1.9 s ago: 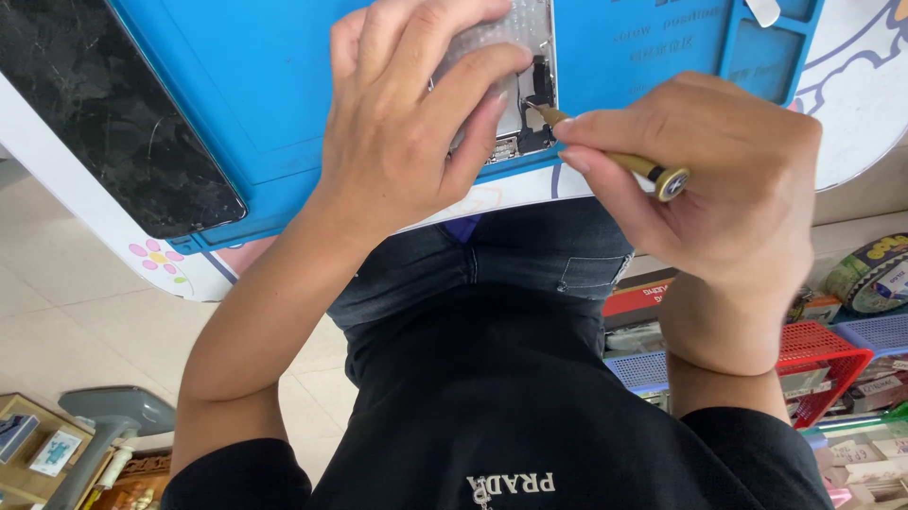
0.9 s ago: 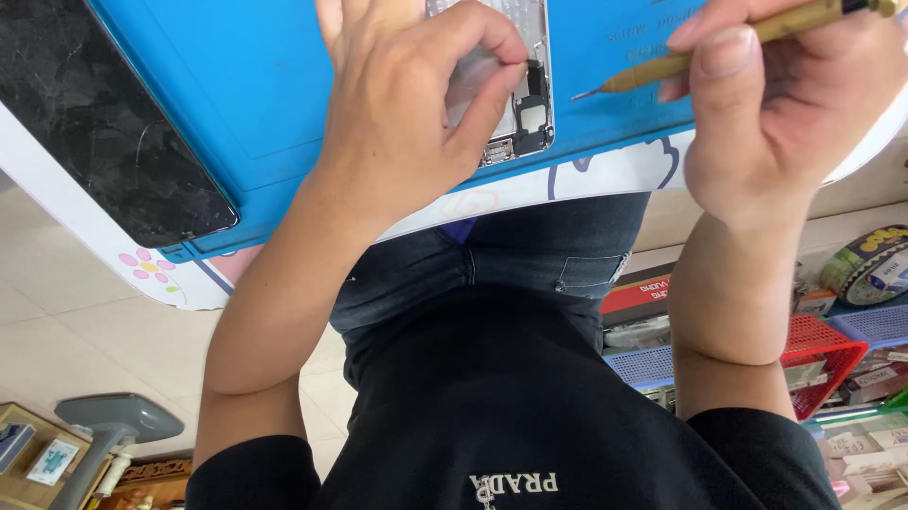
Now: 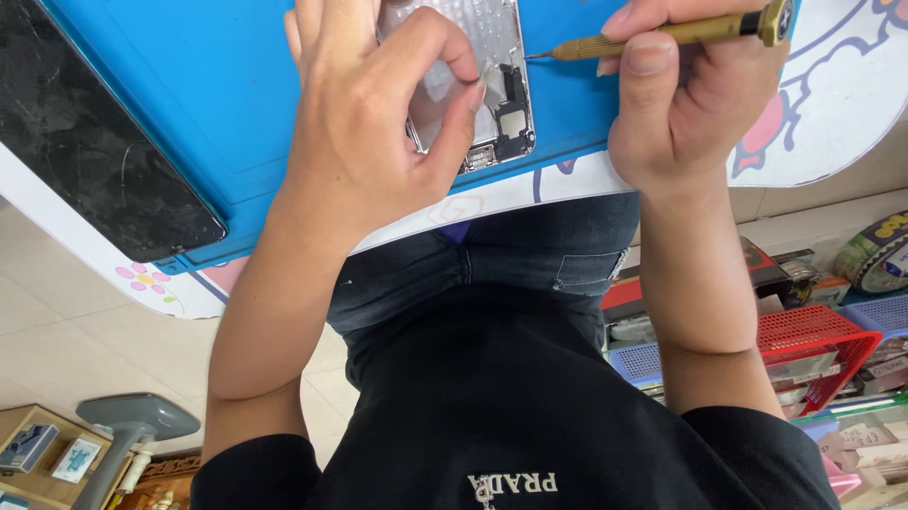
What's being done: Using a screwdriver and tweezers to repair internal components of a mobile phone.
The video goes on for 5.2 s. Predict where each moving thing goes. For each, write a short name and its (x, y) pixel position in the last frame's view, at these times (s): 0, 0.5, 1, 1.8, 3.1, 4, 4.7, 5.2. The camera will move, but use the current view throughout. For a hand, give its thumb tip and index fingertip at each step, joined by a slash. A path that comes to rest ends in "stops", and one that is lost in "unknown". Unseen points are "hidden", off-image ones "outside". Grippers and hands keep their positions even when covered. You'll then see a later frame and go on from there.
gold precision screwdriver: (664, 37) (649, 37) (604, 72) (655, 46) (687, 53) (609, 94) (607, 95) (597, 109)
open silver phone housing: (480, 57) (473, 62) (476, 62) (479, 58) (466, 3) (462, 11) (454, 10) (449, 16)
small flex cable with thin wire: (490, 82) (482, 97) (487, 94) (486, 93) (495, 61) (493, 62) (491, 65) (490, 76)
left hand: (453, 99)/(453, 90) (451, 107)/(448, 100) (447, 102)/(449, 95) (445, 106)/(447, 95) (444, 99)/(463, 62) (449, 98)/(452, 76) (460, 94)/(451, 79) (463, 98)/(450, 91)
right hand: (643, 45)/(628, 25) (639, 47)/(620, 31) (579, 83)/(585, 58) (647, 59)/(635, 22) (677, 74)/(647, 46) (562, 116)/(575, 78) (552, 116)/(574, 83) (538, 121)/(567, 96)

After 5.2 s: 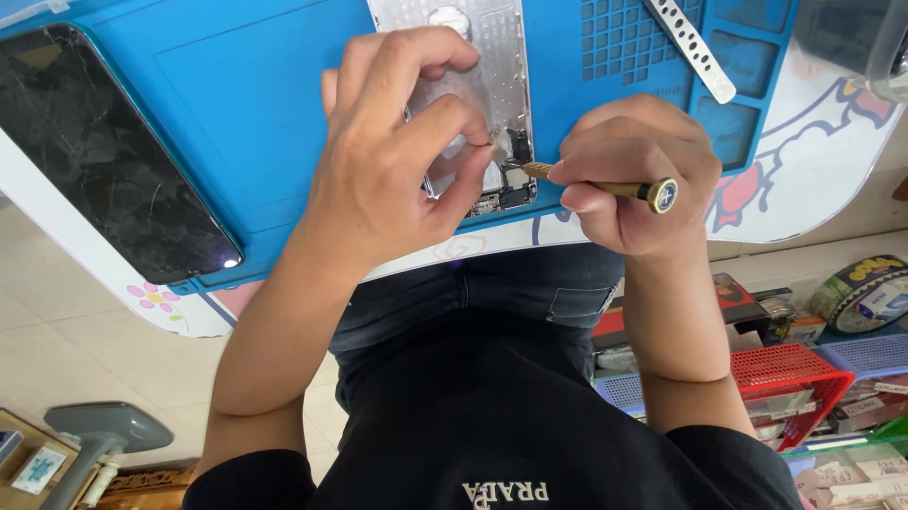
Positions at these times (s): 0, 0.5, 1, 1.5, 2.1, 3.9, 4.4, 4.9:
gold precision screwdriver: (596, 181) (570, 216) (567, 181) (528, 205) (513, 217) (560, 197) (563, 188) (573, 184)
open silver phone housing: (468, 88) (486, 98) (482, 127) (449, 145) (449, 137) (480, 153) (463, 155) (465, 148)
small flex cable with thin wire: (501, 142) (502, 151) (492, 148) hidden hidden (489, 147) stops
left hand: (475, 156)/(465, 153) (474, 158)/(461, 158) (464, 152)/(456, 152) (457, 150)/(454, 148) (466, 143)/(459, 132) (447, 144)/(464, 137) (462, 168)/(469, 148) (462, 164)/(472, 135)
right hand: (543, 188)/(570, 166) (536, 225)/(547, 201) (521, 183)/(586, 191) (506, 222)/(525, 182) (506, 218)/(499, 185) (559, 201)/(571, 200) (562, 198)/(576, 194) (567, 195)/(584, 187)

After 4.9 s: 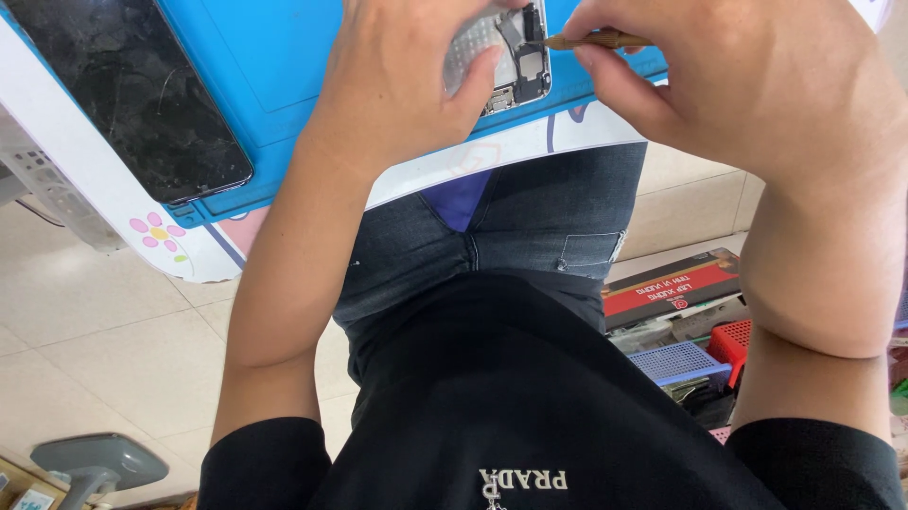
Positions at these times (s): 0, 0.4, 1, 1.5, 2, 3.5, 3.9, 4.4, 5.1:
gold precision screwdriver: (593, 40) (594, 46) (615, 37) (619, 68) (602, 76) (632, 58) (644, 52) (704, 22) outside
open silver phone housing: (482, 34) (483, 37) (506, 14) (506, 14) (496, 20) (511, 6) outside (544, 76) (516, 1)
small flex cable with thin wire: (508, 31) (496, 47) (507, 47) (515, 36) (508, 38) (505, 56) hidden hidden (563, 5)
left hand: (480, 52)/(490, 11) (478, 69)/(479, 35) (474, 45)/(474, 52) (485, 32)/(479, 37) (482, 23)/(488, 16) (483, 55)/(485, 58) (542, 77)/(558, 51) (553, 37)/outside (467, 20)/(520, 5)
right hand: (588, 52)/(603, 42) (581, 61)/(595, 45) (624, 38)/(617, 28) (618, 57)/(610, 51) (595, 64)/(593, 63) (629, 44)/(638, 41) (638, 42)/(645, 38) (735, 12)/(717, 13) outside

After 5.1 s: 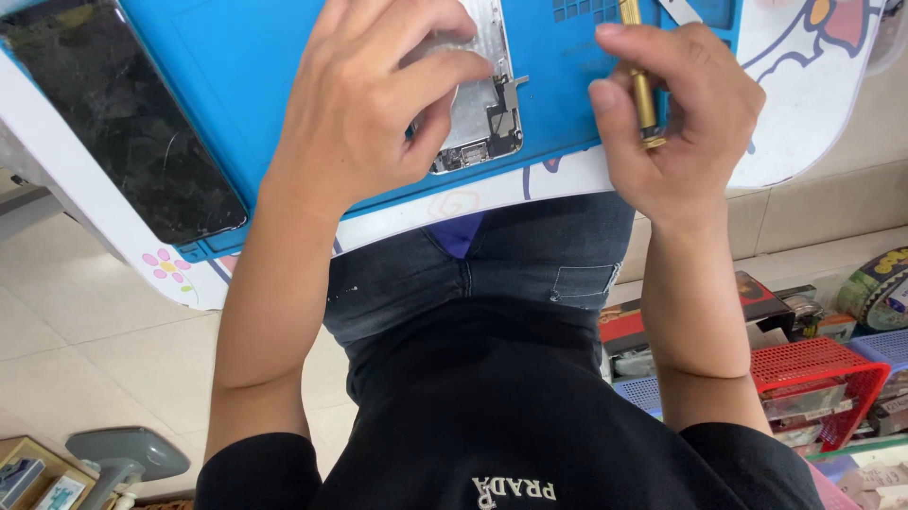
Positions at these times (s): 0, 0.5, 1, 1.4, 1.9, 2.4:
gold precision screwdriver: (640, 71) (626, 101) (608, 138) (594, 138) (566, 94) (574, 94)
open silver phone housing: (468, 78) (459, 44) (463, 60) (464, 68) (466, 76) (462, 86)
left hand: (423, 95)/(467, 87) (430, 72)/(472, 55) (431, 79)/(469, 64) (435, 81)/(470, 68) (421, 91)/(467, 72) (423, 91)/(462, 85)
right hand: (608, 67)/(612, 43) (626, 89)/(607, 89) (608, 130)/(590, 129) (576, 135)/(568, 133) (544, 132)/(552, 121) (545, 132)/(552, 119)

